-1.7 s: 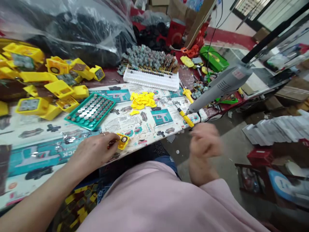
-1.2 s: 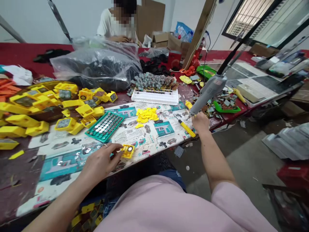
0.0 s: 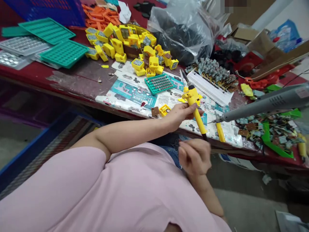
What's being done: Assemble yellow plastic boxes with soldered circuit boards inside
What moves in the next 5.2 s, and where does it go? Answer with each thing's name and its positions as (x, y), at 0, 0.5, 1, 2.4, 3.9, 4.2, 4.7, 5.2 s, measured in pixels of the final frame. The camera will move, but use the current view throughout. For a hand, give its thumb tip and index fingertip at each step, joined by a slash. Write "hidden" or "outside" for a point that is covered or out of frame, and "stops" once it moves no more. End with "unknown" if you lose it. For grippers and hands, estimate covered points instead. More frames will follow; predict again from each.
yellow soldering iron: (195, 108) (203, 110) (228, 109) (187, 116) (192, 118) (191, 117) (189, 116) (187, 118)
left hand: (200, 103)/(201, 111) (204, 112)/(206, 119) (163, 109)/(160, 108) (158, 109)/(157, 110) (157, 110)/(158, 111) (158, 112)/(158, 112) stops
right hand: (181, 140)/(181, 138) (204, 116)/(215, 102) (206, 115)/(213, 103) (179, 118)/(182, 117) (187, 123)/(188, 122) (186, 123)/(187, 122) (183, 121)/(185, 121) (182, 125)/(183, 123)

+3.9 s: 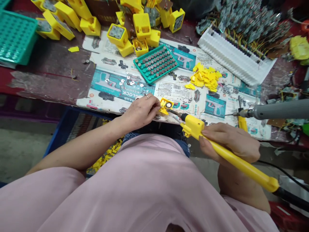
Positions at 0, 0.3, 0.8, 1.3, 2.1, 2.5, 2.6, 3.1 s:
yellow soldering iron: (208, 137) (206, 136) (203, 133) (200, 134) (215, 125) (188, 108) (180, 106) (181, 106)
left hand: (157, 107)/(158, 108) (157, 110)/(158, 109) (156, 110)/(158, 112) (156, 110)/(157, 112) (158, 111)/(161, 111) (161, 110)/(163, 111) (161, 110)/(163, 111) (160, 94)/(156, 95)
right hand: (198, 135)/(200, 135) (198, 136)/(200, 137) (193, 133)/(196, 133) (191, 136)/(193, 134) (200, 137)/(213, 112) (164, 124)/(179, 105) (160, 121)/(175, 102) (161, 119)/(173, 102)

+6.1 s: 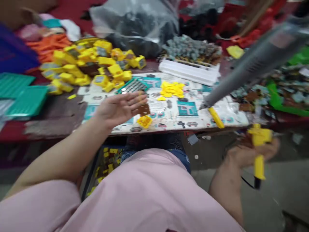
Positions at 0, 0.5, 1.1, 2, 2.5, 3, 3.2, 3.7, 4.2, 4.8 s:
yellow soldering iron: (260, 145) (211, 132) (146, 114) (156, 110) (163, 109) (169, 123) (172, 129) (169, 132) (170, 129) (177, 127)
small brown and grey circuit board: (143, 108) (145, 121) (125, 125) hidden hidden hidden hidden hidden hidden hidden
left hand: (130, 94)/(138, 93) (141, 117)/(142, 106) (115, 114)/(122, 112) (127, 119)/(132, 121) (137, 119)/(140, 120) (141, 117)/(142, 118) stops

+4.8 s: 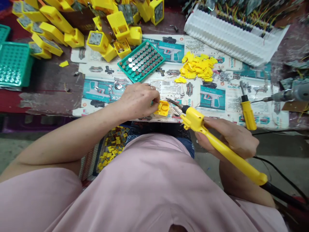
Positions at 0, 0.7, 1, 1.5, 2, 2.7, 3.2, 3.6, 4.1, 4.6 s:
yellow plastic box: (162, 108) (162, 108) (162, 108) (163, 108) (163, 109) (163, 109) (160, 108) (161, 107) (168, 75) (166, 78)
yellow soldering iron: (207, 131) (212, 128) (209, 134) (201, 135) (207, 137) (218, 134) (263, 162) outside (300, 113) (273, 84)
left hand: (156, 101)/(154, 103) (153, 98)/(153, 100) (152, 106)/(153, 107) (153, 109)/(152, 110) (152, 109)/(152, 109) (152, 109)/(153, 107) (154, 114)/(159, 97) (158, 112)/(159, 99) (159, 72)/(181, 85) (156, 75)/(179, 88)
right hand: (196, 130)/(201, 122) (201, 129)/(210, 116) (198, 134)/(205, 126) (191, 138)/(195, 136) (193, 141)/(197, 139) (206, 133)/(223, 124) (279, 174)/(285, 158) outside unknown

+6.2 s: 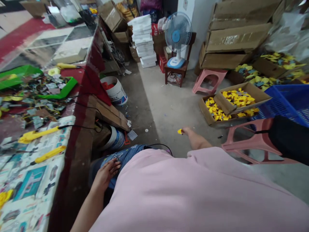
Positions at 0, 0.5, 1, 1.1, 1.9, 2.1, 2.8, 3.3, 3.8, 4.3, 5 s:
left hand: (116, 162)/(117, 160) (115, 163)/(115, 162) (108, 179)/(112, 175) (104, 190)/(109, 186) unknown

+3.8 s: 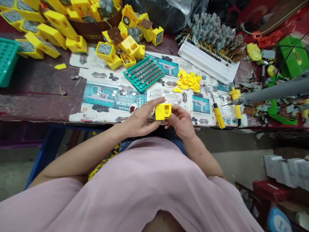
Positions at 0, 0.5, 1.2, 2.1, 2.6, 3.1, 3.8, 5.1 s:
yellow plastic box: (163, 111) (165, 112) (153, 96) (154, 98) (157, 103) (142, 106) (106, 97) (113, 96)
small grey circuit board: hidden hidden (160, 111) (161, 112) (157, 119) (140, 118) (110, 116) (114, 114)
left hand: (159, 122)/(166, 99) (165, 122)/(164, 105) (147, 93)/(160, 95) (147, 97)/(159, 98) (150, 99)/(161, 103) (137, 114)/(151, 109) (99, 95)/(115, 98) (101, 94)/(121, 92)
right hand: (169, 116)/(166, 108) (175, 111)/(167, 109) (169, 119)/(170, 113) (174, 114)/(175, 108) (164, 109)/(163, 97) (153, 118)/(140, 118) (128, 75)/(130, 75) (138, 84)/(141, 83)

